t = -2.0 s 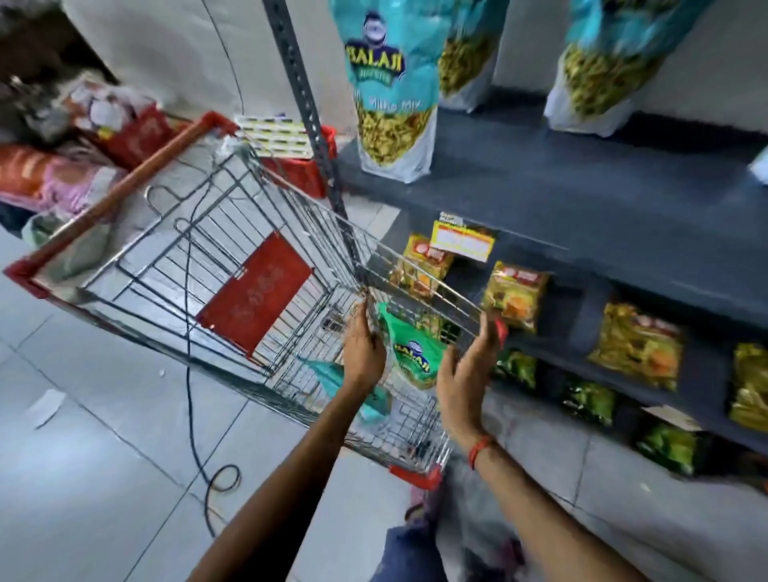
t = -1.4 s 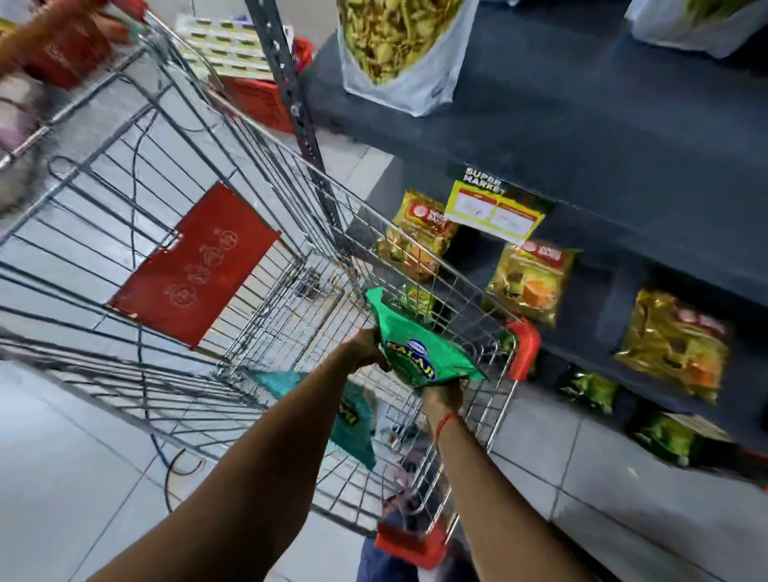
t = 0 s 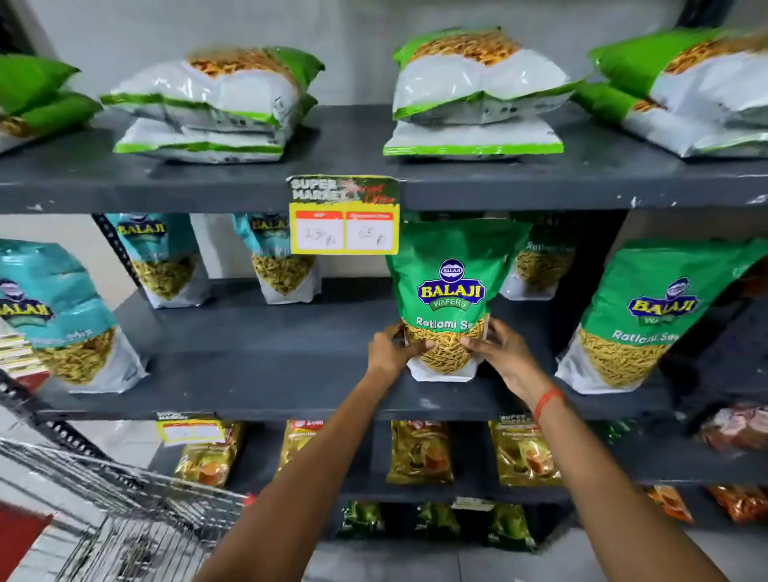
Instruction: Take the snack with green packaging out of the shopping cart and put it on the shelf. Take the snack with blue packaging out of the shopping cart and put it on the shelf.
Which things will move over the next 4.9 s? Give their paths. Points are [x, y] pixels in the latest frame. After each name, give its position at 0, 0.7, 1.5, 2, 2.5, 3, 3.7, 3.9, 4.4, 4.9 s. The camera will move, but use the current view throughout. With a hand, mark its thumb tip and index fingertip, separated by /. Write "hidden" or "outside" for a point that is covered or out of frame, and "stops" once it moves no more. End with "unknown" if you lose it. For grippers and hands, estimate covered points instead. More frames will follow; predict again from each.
green Balaji Ratlami Sev pouch: [450, 300] [468, 285] hidden hidden hidden hidden [405, 305] stops
blue Balaji Khatta Mitha pouch: outside outside outside outside outside [40, 490] [230, 291] [244, 278] [246, 278] [232, 301]
left hand: [434, 346]/[414, 332] [452, 328]/[432, 313] outside outside outside [69, 561]/[54, 550] [216, 330]/[218, 314] [230, 316]/[232, 300] [239, 351]/[237, 328] [224, 373]/[222, 356]
right hand: [461, 343]/[466, 321] [473, 329]/[480, 308] [202, 568]/[213, 520] outside outside [135, 512]/[122, 474] [252, 341]/[266, 313] [257, 327]/[276, 300] [249, 350]/[277, 310] [241, 372]/[266, 330]

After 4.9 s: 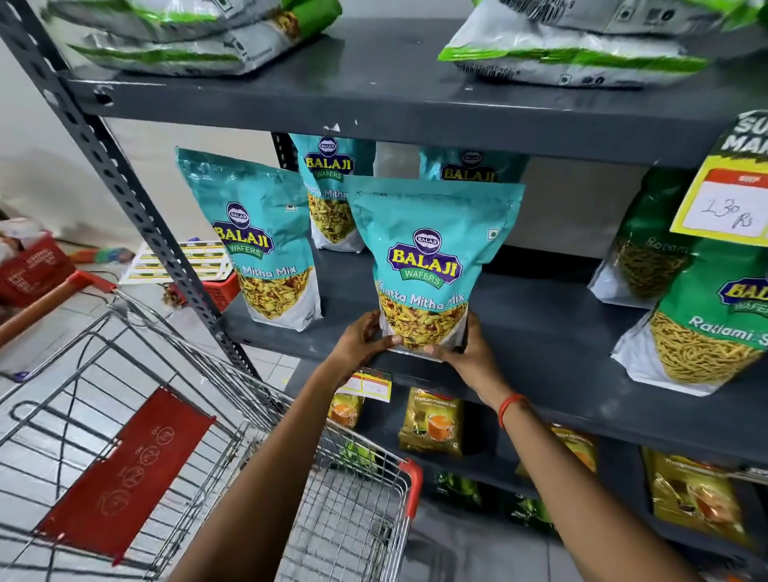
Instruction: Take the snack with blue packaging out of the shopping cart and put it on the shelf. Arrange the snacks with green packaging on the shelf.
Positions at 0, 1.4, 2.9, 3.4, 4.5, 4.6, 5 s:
green Balaji Ratlami Sev pouch: [710, 322] [712, 297] [637, 306] [637, 306] [678, 314] [690, 311] [757, 336]
blue Balaji Khatta Mitha pouch: [425, 266] [480, 271] stops
left hand: [401, 343]/[391, 320] [674, 390]/[625, 334] outside outside [699, 404]/[659, 358] [709, 406]/[655, 339] [543, 354]/[474, 299]
right hand: [424, 347]/[451, 304] [707, 390]/[728, 349] outside outside [734, 411]/[754, 361] [752, 400]/outside [561, 366]/[610, 328]

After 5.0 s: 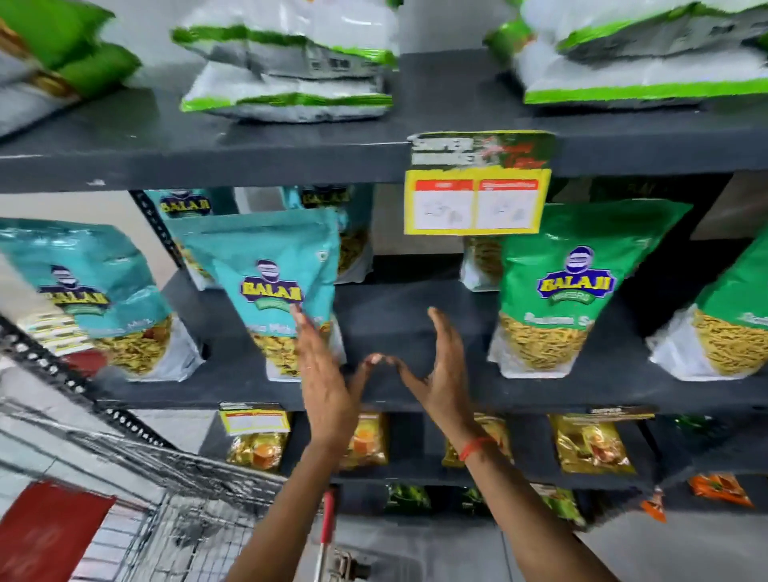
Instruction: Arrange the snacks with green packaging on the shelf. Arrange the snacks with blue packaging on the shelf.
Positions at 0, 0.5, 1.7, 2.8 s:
blue Balaji Khatta Mitha pouch: [274, 292] [276, 292] [292, 283] [304, 282]
blue Balaji Khatta Mitha pouch: [96, 302] [96, 302] [96, 302] [113, 291]
left hand: [358, 351]/[284, 315] [285, 373]/[262, 342] [278, 366]/[255, 338] [124, 368]/[95, 352]
right hand: [379, 358]/[421, 314] [284, 375]/[320, 328] [289, 368]/[322, 330] [147, 377]/[176, 334]

